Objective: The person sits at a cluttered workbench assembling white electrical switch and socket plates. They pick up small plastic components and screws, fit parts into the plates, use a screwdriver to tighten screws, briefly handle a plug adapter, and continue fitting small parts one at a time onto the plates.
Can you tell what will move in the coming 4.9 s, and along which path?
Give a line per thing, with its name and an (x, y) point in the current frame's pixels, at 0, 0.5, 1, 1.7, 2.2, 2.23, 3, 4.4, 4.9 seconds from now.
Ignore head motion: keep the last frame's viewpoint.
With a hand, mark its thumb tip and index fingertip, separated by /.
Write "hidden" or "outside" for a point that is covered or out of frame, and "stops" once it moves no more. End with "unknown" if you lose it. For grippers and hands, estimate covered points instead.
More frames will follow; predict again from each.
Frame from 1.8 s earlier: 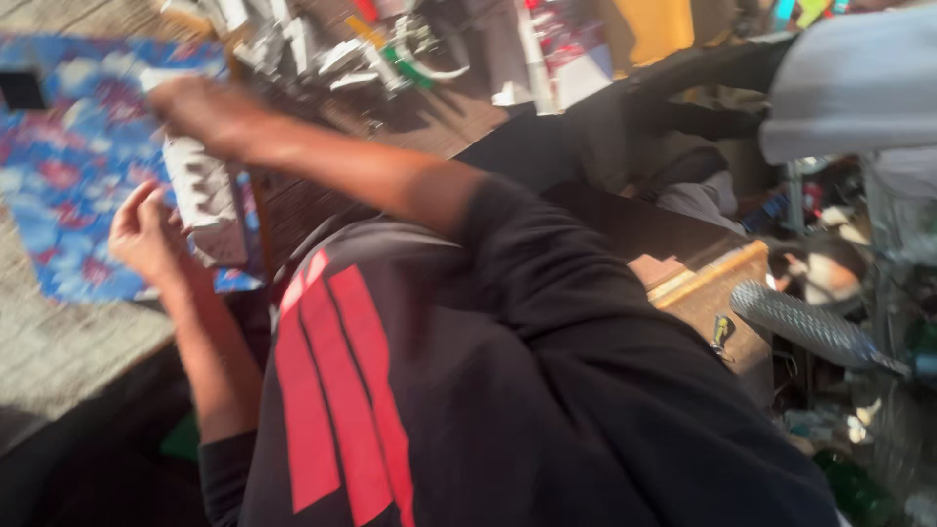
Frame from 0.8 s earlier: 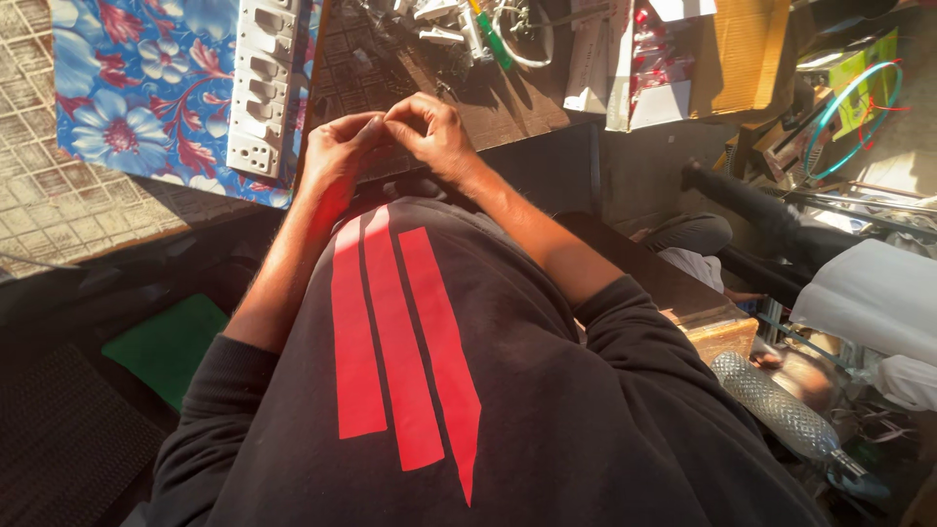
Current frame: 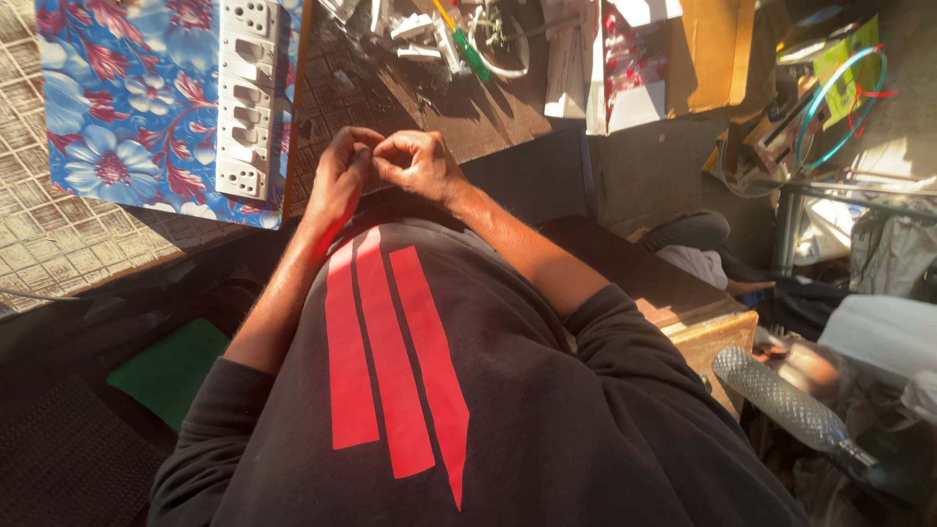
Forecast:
small metal screw: hidden hidden hidden hidden hidden hidden (329, 122) (276, 36) hidden
left hand: (364, 148)/(377, 142) (358, 113)/(374, 107) (366, 112)/(384, 89) (274, 64)/(339, 42) (274, 71)/(330, 46) (275, 70)/(329, 45) (324, 128)/(323, 109) (217, 86)/(200, 85) (242, 55)/(213, 56)
right hand: (377, 164)/(379, 153) (373, 145)/(375, 136) (377, 121)/(377, 120) (369, 111)/(376, 111) (363, 125)/(369, 123) (362, 129)/(369, 127) (332, 132)/(340, 126) (263, 29)/(276, 38) (249, 29)/(263, 28)

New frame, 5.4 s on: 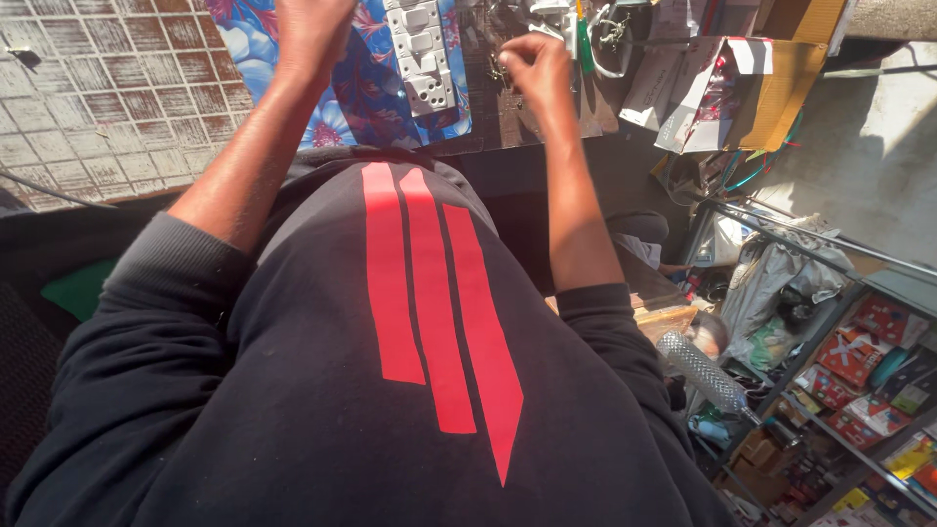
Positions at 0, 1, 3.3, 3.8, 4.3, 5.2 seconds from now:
left hand: outside (420, 46)/(432, 39) unknown
right hand: (493, 35)/(498, 30) (426, 62)/(424, 58) outside (539, 58)/(543, 46) (533, 53)/(539, 47) (384, 118)/(389, 116)

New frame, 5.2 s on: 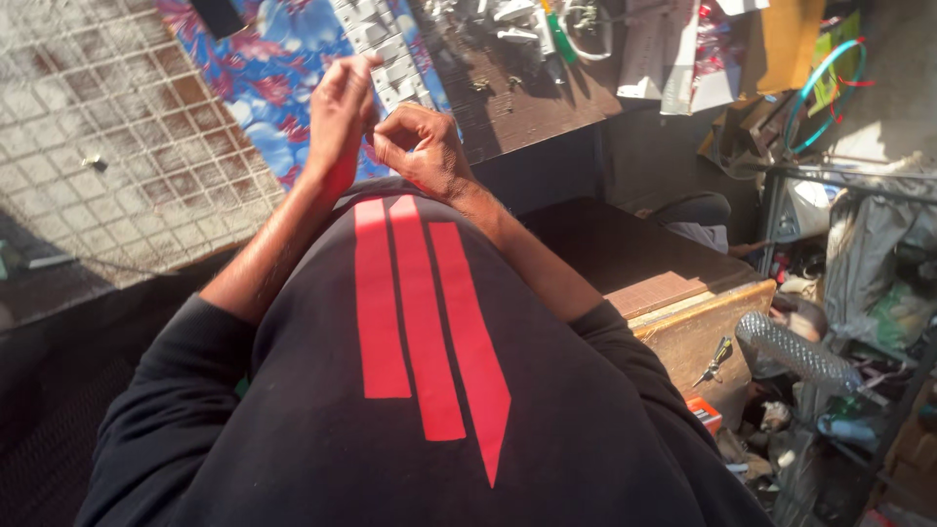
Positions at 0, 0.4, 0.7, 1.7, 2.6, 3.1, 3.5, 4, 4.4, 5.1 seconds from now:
small metal screw: hidden (400, 103) (400, 109) (425, 38) hidden hidden hidden hidden hidden hidden
left hand: (365, 64)/(380, 60) (386, 113)/(380, 74) (394, 104)/(392, 96) (378, 55)/(382, 57) (388, 55)/(372, 39) (373, 38)/(352, 51) unknown
right hand: (376, 144)/(381, 141) (401, 110)/(406, 112) (401, 119)/(401, 115) (421, 38)/(422, 33) (396, 22)/(411, 34) (535, 57)/(539, 47) (515, 41)/(522, 42) (366, 48)/(377, 37) unknown

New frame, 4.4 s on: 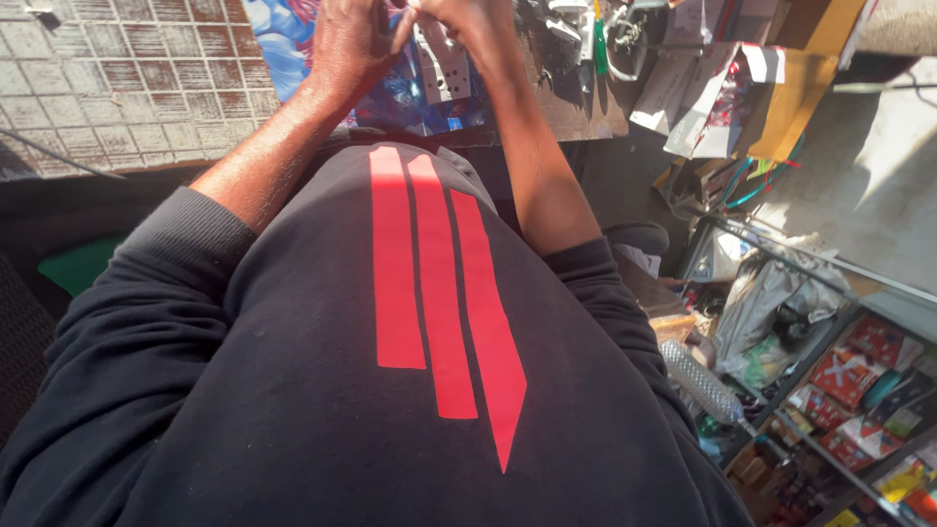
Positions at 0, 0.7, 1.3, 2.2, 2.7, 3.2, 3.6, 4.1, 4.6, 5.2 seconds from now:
small metal screw: hidden hidden (431, 51) hidden hidden (431, 22) (447, 32) (465, 45) (453, 34) hidden

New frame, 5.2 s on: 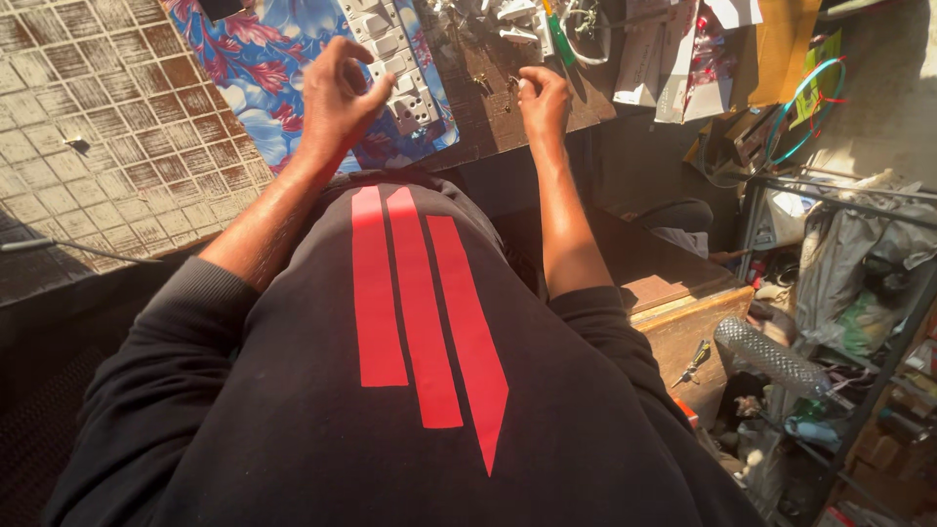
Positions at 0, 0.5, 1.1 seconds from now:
left hand: (387, 75)/(367, 64) (363, 58)/(357, 59) (391, 60)/(390, 56)
right hand: (516, 58)/(517, 46) (465, 51)/(467, 45) (440, 66)/(444, 64)

